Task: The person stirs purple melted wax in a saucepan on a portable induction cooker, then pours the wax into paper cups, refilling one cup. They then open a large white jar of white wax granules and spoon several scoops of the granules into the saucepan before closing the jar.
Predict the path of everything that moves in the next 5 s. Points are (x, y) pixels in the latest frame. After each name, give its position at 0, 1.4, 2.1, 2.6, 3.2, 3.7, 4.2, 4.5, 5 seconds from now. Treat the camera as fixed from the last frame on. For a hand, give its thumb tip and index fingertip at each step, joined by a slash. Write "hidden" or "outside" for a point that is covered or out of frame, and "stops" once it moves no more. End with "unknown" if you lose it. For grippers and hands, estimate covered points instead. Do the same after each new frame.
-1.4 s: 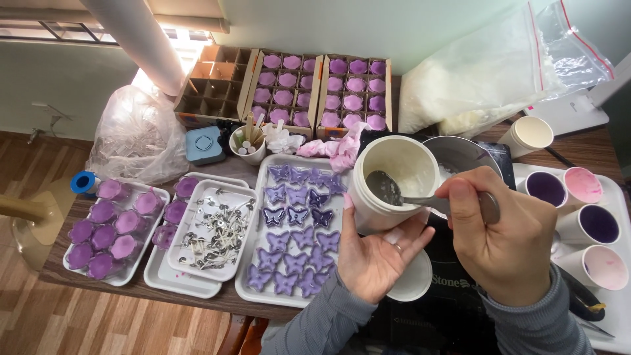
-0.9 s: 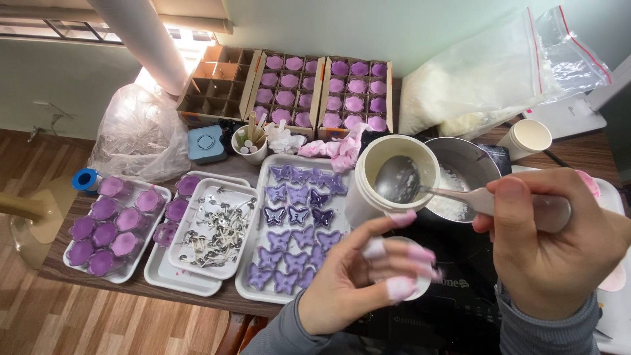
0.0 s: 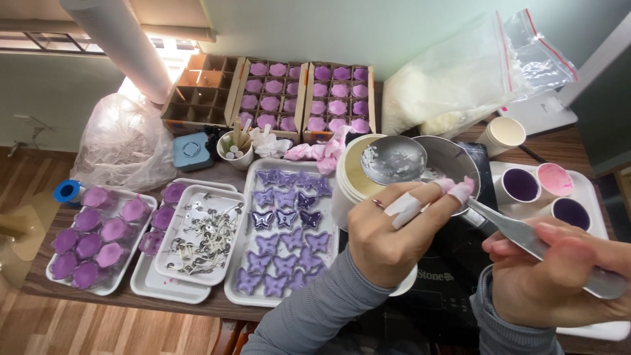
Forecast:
large metal spoon: (478, 207) (623, 301) (530, 284) (510, 279) (508, 271) (516, 273) (525, 257) stops
left hand: (442, 204)/(464, 179) outside outside/(618, 325) (572, 338)/(579, 308) (552, 324)/(558, 299) (528, 331)/(537, 310) (479, 311)/(485, 284) (448, 297)/(459, 270) (372, 237)/(359, 216)
right hand: (562, 246)/(550, 238) outside (614, 345)/(616, 345) (583, 327)/(582, 327) (547, 314)/(557, 315) (558, 317)/(563, 310) (491, 307)/(489, 294) (454, 290)/(452, 276) (398, 237)/(416, 200)

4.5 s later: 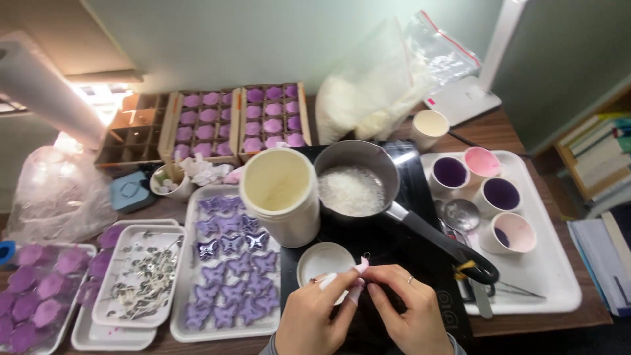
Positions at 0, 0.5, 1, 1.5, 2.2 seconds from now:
large white plastic jar: (282, 196) (282, 196) (286, 180) (279, 189) (275, 192)
round white jar lid: (325, 269) (325, 269) (325, 269) (327, 268) (337, 180)
left hand: (356, 294)/(361, 265) (272, 247)/(246, 228) (301, 213)/(245, 160) (289, 220)/(239, 166) (286, 223)/(235, 171)
right hand: (372, 285)/(368, 271) (306, 242)/(316, 202) (316, 239)/(333, 194) (326, 298)/(322, 231) (336, 223)/(343, 135)

